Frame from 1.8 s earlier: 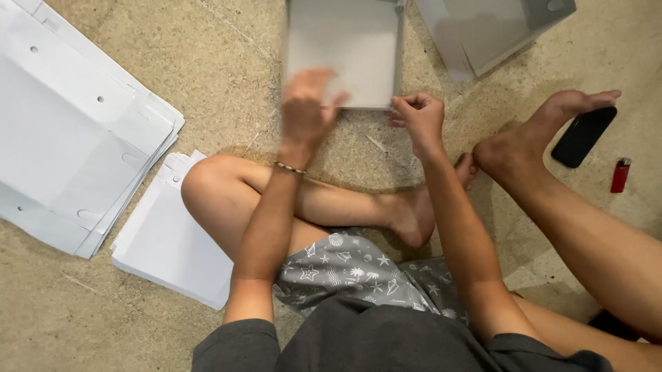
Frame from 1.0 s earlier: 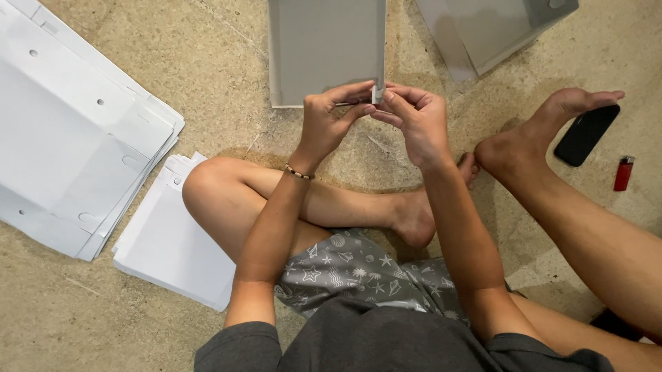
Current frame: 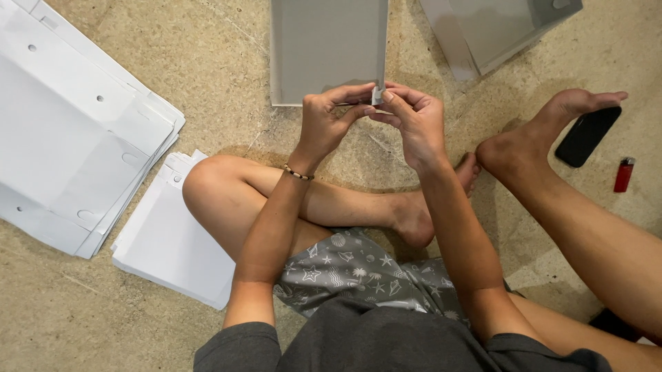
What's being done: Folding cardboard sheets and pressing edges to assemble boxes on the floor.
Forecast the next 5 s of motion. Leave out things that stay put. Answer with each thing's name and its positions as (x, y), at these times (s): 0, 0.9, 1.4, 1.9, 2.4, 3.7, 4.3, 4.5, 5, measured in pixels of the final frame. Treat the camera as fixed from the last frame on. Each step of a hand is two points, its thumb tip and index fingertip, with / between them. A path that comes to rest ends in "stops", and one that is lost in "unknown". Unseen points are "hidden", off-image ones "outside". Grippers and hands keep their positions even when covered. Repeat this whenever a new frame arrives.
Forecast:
shallow white cardboard lid: (329, 50) (316, 48) (325, 50) (318, 49) (320, 61) (297, 115) (297, 114) (297, 115) (302, 80)
left hand: (380, 108)/(377, 84) (374, 100)/(375, 83) (376, 133)/(386, 102) (300, 99)/(300, 104) (380, 103)/(383, 97) (363, 104)/(357, 96) (365, 106)/(361, 98) (365, 108)/(362, 99) (374, 94)/(384, 75)
right hand: (384, 93)/(380, 94) (370, 100)/(363, 93) (385, 105)/(369, 111) (407, 96)/(407, 84) (391, 89)/(408, 61) (374, 103)/(375, 99) (378, 102)/(377, 99) (379, 103)/(377, 100) (379, 112)/(379, 85)

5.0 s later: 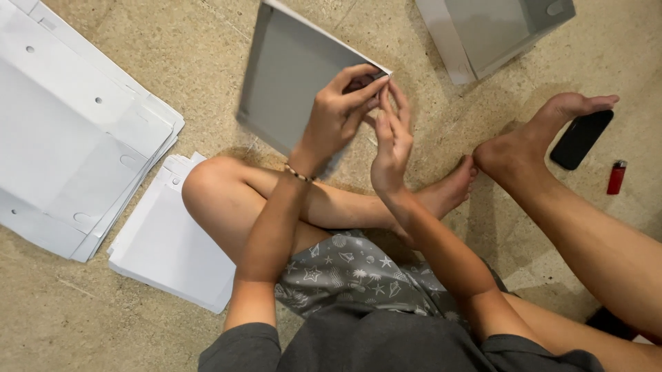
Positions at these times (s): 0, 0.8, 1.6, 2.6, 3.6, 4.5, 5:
shallow white cardboard lid: (305, 83) (297, 43) (220, 74) (392, 60) (378, 71) (378, 62) (376, 62)
left hand: (376, 97)/(386, 79) (326, 104)/(329, 115) (145, 133)/(141, 161) (333, 98)/(313, 75) (323, 99)/(304, 81) (323, 99)/(308, 104) (323, 101)/(304, 92)
right hand: (381, 115)/(381, 89) (466, 78)/(477, 66) (351, 128)/(363, 101) (437, 94)/(446, 98) (420, 113)/(432, 120) (427, 112)/(427, 115) (419, 114)/(434, 109)

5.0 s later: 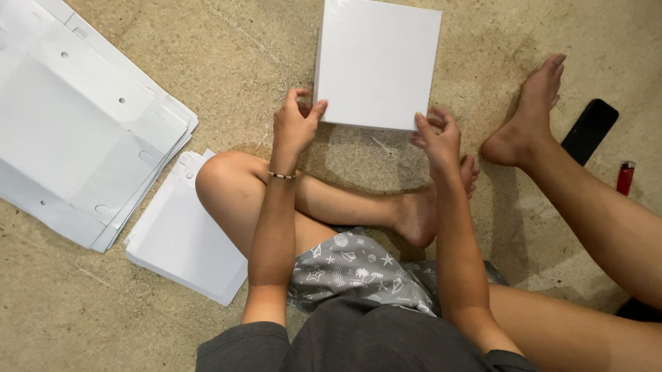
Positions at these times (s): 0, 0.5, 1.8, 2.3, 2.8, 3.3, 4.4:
shallow white cardboard lid: (376, 64) (380, 53) (315, 17) outside outside outside outside
deep cardboard box base: hidden hidden (302, 39) outside outside outside outside
left hand: (326, 101)/(309, 93) (372, 77)/(364, 38) (299, 70)/(254, 72) (300, 68)/(259, 64) (302, 68)/(266, 64) (303, 69)/(268, 61) (308, 76)/(272, 64)
right hand: (419, 113)/(435, 109) (372, 81)/(381, 44) (343, 52)/(371, 53) outside outside outside (327, 128)/(329, 102)

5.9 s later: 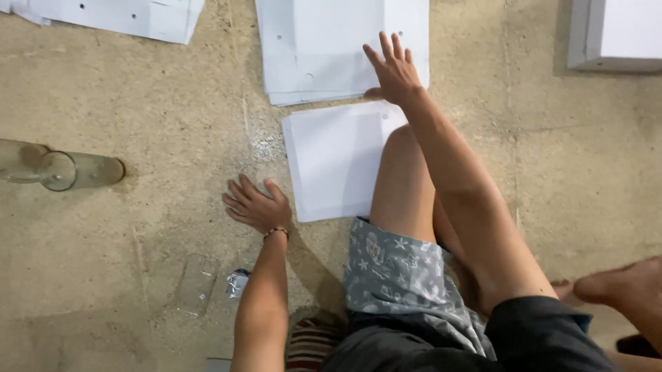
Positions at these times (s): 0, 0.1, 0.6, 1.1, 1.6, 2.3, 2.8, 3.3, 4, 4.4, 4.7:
die-cut white and gray cardboard sheet: (343, 26) (341, 21) (348, 4) (578, 8) (502, 158) (524, 147) (520, 153) stops
left hand: (265, 181)/(240, 177) (264, 178)/(240, 176) (265, 178)/(238, 173) (262, 179)/(237, 172) (415, 163)/(415, 142) (484, 169)/(483, 138) (482, 168)/(484, 138) (483, 166)/(484, 137) (483, 170)/(485, 141) (484, 169)/(484, 140) (477, 168)/(482, 139)
right hand: (368, 96)/(366, 46) (363, 96)/(362, 48) (394, 24)/(388, 23) outside (499, 239)/(496, 226) (467, 136)/(492, 109) (467, 167)/(478, 140) (472, 184)/(484, 157) (548, 116)/(597, 114) (560, 154)/(595, 146) (541, 180)/(569, 159)

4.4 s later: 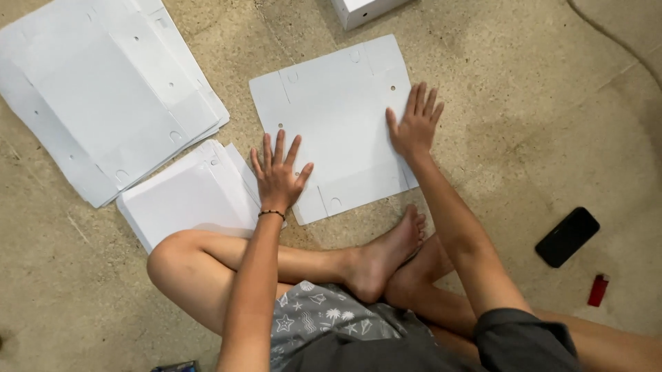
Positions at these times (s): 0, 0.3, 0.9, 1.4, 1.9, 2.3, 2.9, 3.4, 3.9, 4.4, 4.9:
left hand: (313, 165)/(300, 137) (311, 165)/(299, 137) (307, 134)/(290, 111) (353, 104)/(351, 77) (292, 147)/(280, 122) stops
right hand: (386, 110)/(414, 86) (382, 142)/(393, 111) (395, 133)/(406, 106) (398, 133)/(408, 108) (397, 130)/(406, 105) (302, 133)/(293, 105) (339, 158)/(330, 140) (379, 125)/(378, 102) (368, 75)/(380, 52) (392, 118)/(418, 96) (415, 108)/(431, 87)

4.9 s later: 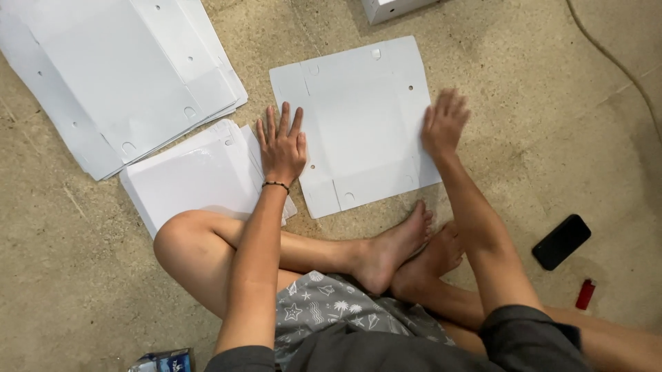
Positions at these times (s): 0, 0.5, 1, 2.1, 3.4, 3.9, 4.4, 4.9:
die-cut white and gray cardboard sheet: (356, 126) (356, 126) (349, 125) (334, 118) (339, 102) (339, 99) (340, 101) (364, 109)
left hand: (303, 134)/(302, 109) (300, 135)/(299, 109) (308, 160)/(289, 138) (280, 141)/(286, 140) (300, 134)/(278, 109) (288, 132)/(278, 108) (289, 133)/(280, 110) (316, 120)/(301, 89)
right hand: (428, 106)/(445, 87) (373, 109)/(377, 86) (401, 127)/(434, 126) (313, 188)/(311, 176) (326, 208)/(325, 173) (316, 200)/(310, 161) (293, 178)/(293, 139) (343, 181)/(345, 169)

